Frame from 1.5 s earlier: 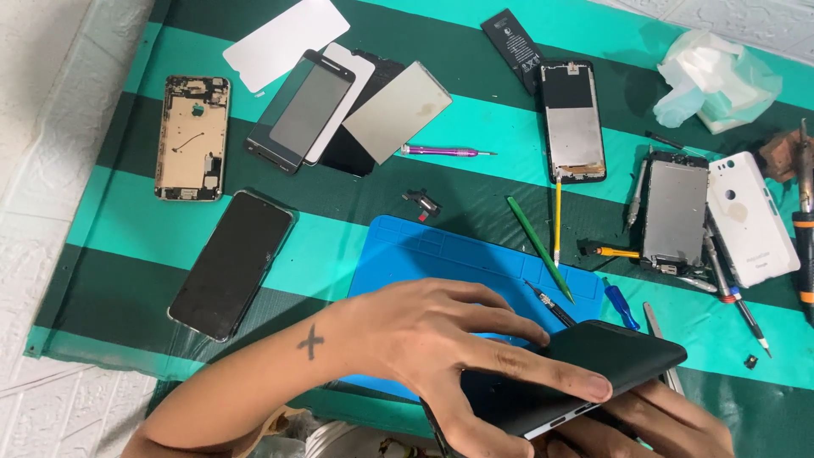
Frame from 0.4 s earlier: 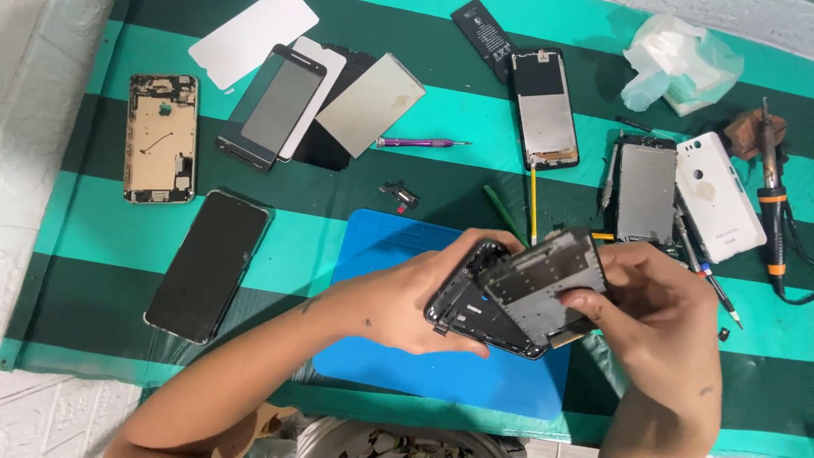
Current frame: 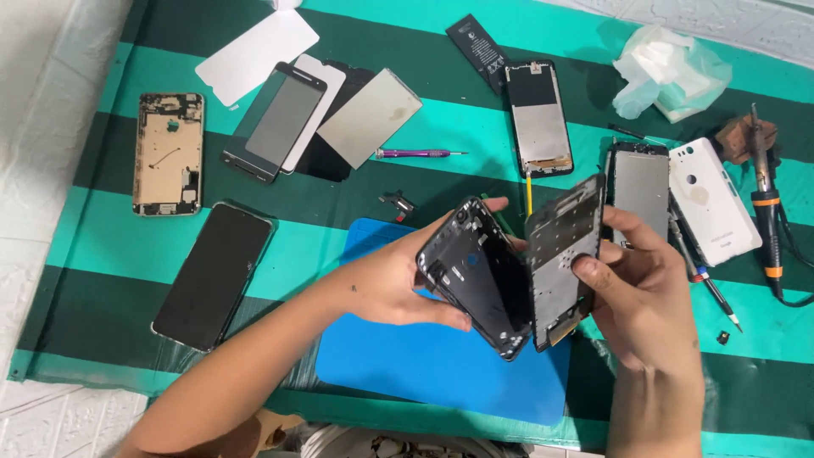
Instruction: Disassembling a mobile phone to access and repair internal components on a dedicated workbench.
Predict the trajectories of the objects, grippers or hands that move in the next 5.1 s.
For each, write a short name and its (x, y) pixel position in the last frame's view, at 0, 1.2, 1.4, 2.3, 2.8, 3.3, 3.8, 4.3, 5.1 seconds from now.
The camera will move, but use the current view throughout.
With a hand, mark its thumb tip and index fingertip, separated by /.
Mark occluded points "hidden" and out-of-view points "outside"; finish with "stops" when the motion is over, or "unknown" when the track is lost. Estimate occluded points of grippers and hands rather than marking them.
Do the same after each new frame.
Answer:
black phone back cover: (477, 277) (439, 259) (436, 270) (430, 282) (430, 282) (430, 282) (433, 280) (444, 263) (459, 237)
phone body with exposed circuit board: (565, 261) (530, 249) (533, 250) (538, 248) (544, 246) (551, 243) (577, 235) (593, 246) (586, 249)
left hand: (468, 329)/(500, 199) (445, 220)/(446, 197) (433, 222)/(447, 210) (398, 199)/(419, 197) (417, 184)/(426, 156) (407, 234)/(406, 243) (419, 233)/(414, 234) (435, 218)/(438, 201) (429, 193)/(434, 187)
right hand: (585, 266)/(595, 216) (540, 236)/(537, 193) (540, 238)/(530, 196) (544, 240)/(527, 198) (554, 234)/(538, 194) (583, 242)/(533, 192) (638, 219)/(525, 194) (649, 238)/(541, 197) (636, 229)/(556, 216)

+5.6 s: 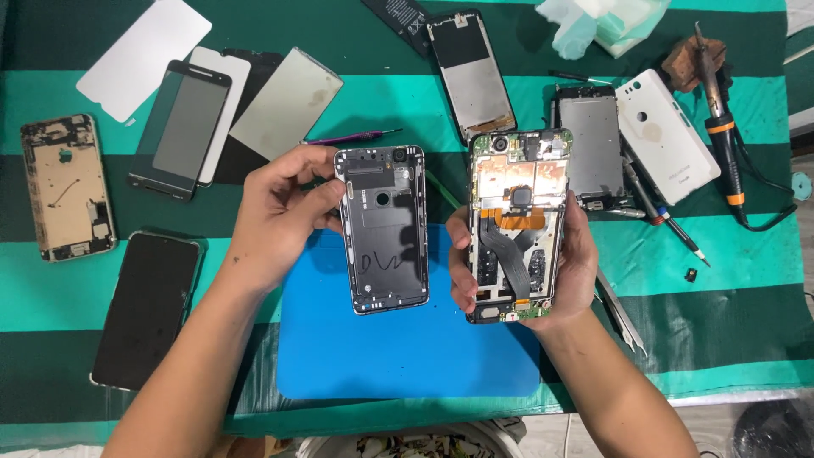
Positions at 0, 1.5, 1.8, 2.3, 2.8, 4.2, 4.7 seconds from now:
black phone back cover: (384, 230) (382, 234) (382, 235) (378, 233) (365, 222) (371, 232) (373, 232)
phone body with exposed circuit board: (516, 226) (499, 252) (500, 252) (501, 243) (504, 227) (489, 233) (479, 239)
left hand: (341, 184)/(345, 175) (339, 183)/(349, 159) (337, 183)/(349, 160) (330, 180)/(341, 159) (314, 178)/(318, 147) (322, 173)/(326, 152) (322, 173)/(326, 153)
right hand: (568, 197)/(484, 188) (545, 214)/(454, 217) (550, 214)/(458, 217) (554, 205)/(461, 210) (548, 176)/(467, 189) (493, 235)/(445, 207) (452, 283)/(441, 204)

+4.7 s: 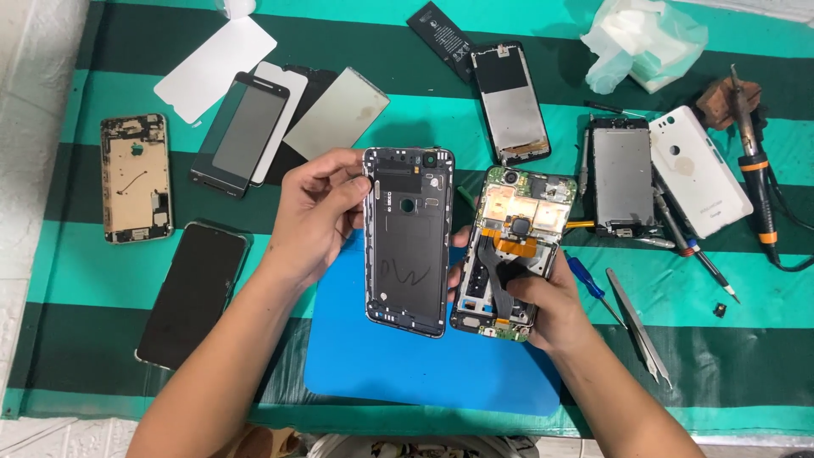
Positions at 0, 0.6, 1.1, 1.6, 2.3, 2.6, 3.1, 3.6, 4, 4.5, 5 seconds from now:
black phone back cover: (408, 240) (333, 242) (371, 257) (415, 232) (424, 236) (363, 165) (270, 94) (356, 69) stops
phone body with exposed circuit board: (513, 253) (510, 258) (499, 260) (508, 249) (513, 244) (508, 237) (480, 239) (453, 256) (471, 242) (451, 245) (447, 248)
left hand: (366, 182)/(371, 164) (342, 187)/(394, 162) (381, 185)/(400, 184) (375, 202)/(376, 163) (386, 228)/(385, 167) (320, 160)/(272, 105) (263, 117)/(223, 109) (345, 73)/(280, 61) (469, 221)/(455, 165) (460, 269)/(452, 191) (452, 261)/(445, 196)
right hand: (484, 293)/(478, 218) (471, 297)/(468, 225) (457, 296)/(459, 227) (463, 279)/(471, 212) (502, 274)/(508, 239) (477, 253)/(479, 204) (481, 258)/(478, 211) (472, 269)/(454, 217) (476, 265)/(491, 185) (457, 262)/(464, 196) (462, 256)/(449, 216)

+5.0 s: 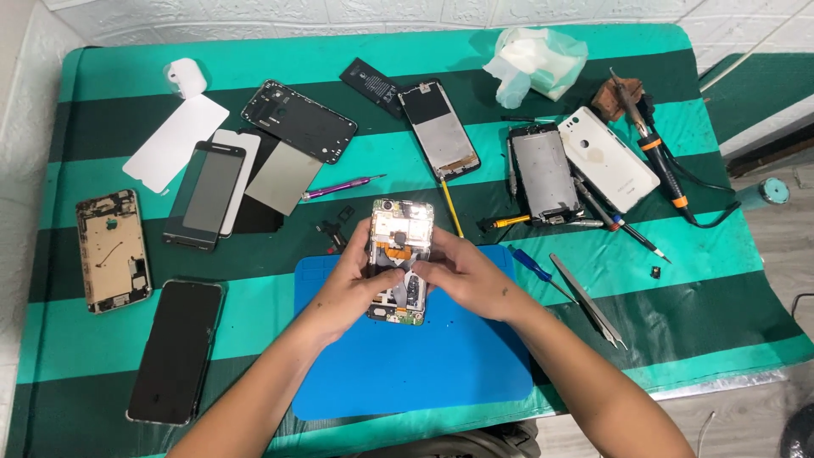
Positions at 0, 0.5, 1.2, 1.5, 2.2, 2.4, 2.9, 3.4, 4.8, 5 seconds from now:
phone body with exposed circuit board: (399, 261) (397, 265) (398, 265) (399, 263) (398, 263) (396, 264) (398, 264) (395, 259) (390, 241) (390, 242)
phone screen assembly with gray metal backing: (544, 173) (544, 173) (581, 151) (634, 180) (649, 264) stops
white phone back cover: (608, 158) (608, 158) (608, 158) (608, 158) (590, 155) (595, 168) (634, 211) stops
silver phone battery: hidden hidden hidden hidden hidden hidden (583, 157) (585, 145) (610, 155) (721, 113)
left hand: (405, 271)/(392, 216) (399, 275)/(379, 221) (398, 272)/(385, 219) (396, 269)/(373, 219) (402, 272)/(379, 225) (400, 273)/(378, 225) (400, 273)/(382, 224) (383, 249)/(378, 218) (364, 239)/(368, 202) (364, 239)/(367, 206)
right hand: (412, 265)/(397, 232) (474, 202)/(490, 193) (581, 175)/(625, 130) (628, 204)/(674, 164) (577, 177)/(596, 125) (588, 194)/(616, 134) (596, 186)/(610, 150) (575, 160)/(601, 128) (631, 163)/(636, 176) (731, 114)/(744, 112)

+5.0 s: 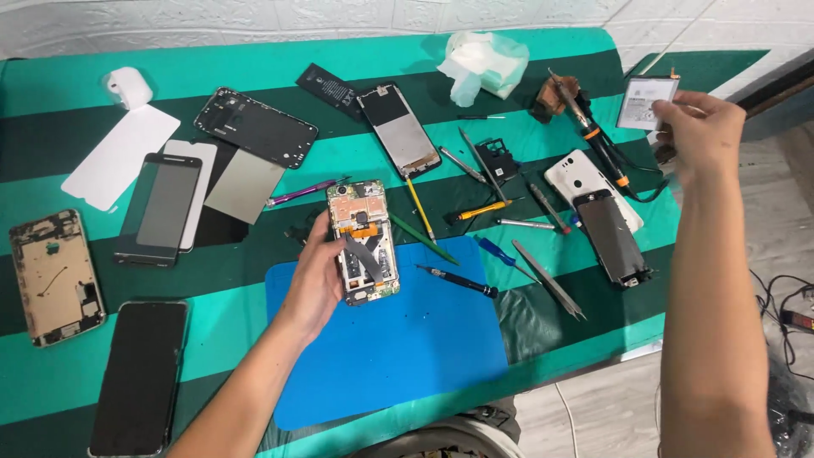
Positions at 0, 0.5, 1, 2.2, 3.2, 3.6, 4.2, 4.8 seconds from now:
phone body with exposed circuit board: (364, 242) (360, 245) (362, 243) (380, 266) (360, 235) (374, 247) (383, 283) (384, 283)
silver phone battery: (647, 103) (623, 113) (610, 112) (610, 112) (610, 112) (610, 112) hidden hidden
black precision screwdriver with silver rings: (460, 281) (460, 281) (460, 281) (460, 281) (460, 268) (445, 234) (435, 227) (410, 254)
left hand: (338, 241)/(337, 208) (336, 243)/(336, 209) (340, 242)/(334, 210) (377, 258)/(380, 230) (327, 224)/(329, 198) (349, 240)/(338, 209) (375, 276)/(375, 228) (364, 275)/(372, 245)
right hand: (656, 104)/(665, 101) (648, 110)/(640, 100) (620, 143)/(610, 147) (523, 262)/(519, 237) (471, 274)/(465, 263) (440, 241)/(450, 227) (413, 242)/(407, 236) (404, 270)/(403, 230)

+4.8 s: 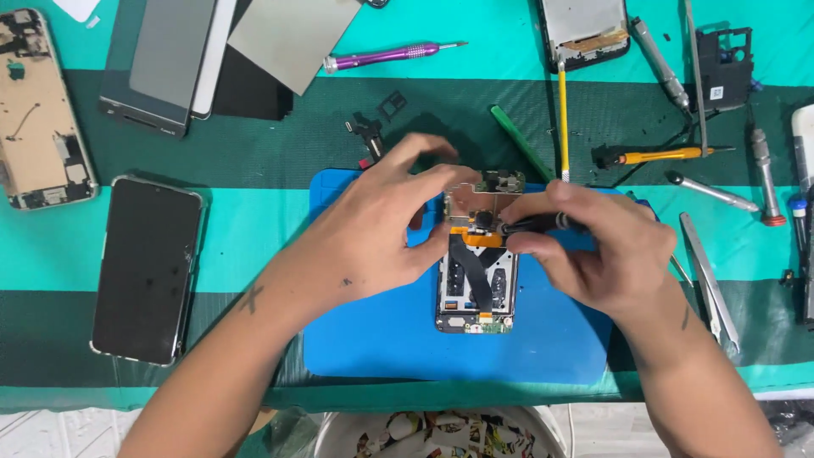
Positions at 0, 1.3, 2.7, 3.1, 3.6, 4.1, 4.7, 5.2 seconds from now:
black precision screwdriver with silver rings: (539, 224) (582, 184) (611, 163) (609, 169) (604, 172) (597, 169) stops
left hand: (450, 229)/(474, 186) (485, 254)/(502, 229) (484, 236)/(487, 229) (487, 232)/(490, 213) (483, 225)/(486, 220) (493, 249)/(512, 202) (476, 243)/(498, 210) (476, 247)/(487, 215)
right hand: (520, 246)/(551, 188) (570, 187)/(587, 146) (604, 146)/(613, 100) (605, 147)/(603, 110) (596, 152)/(594, 114) (589, 152)/(584, 110) (583, 154)/(586, 112) (584, 159)/(596, 112)

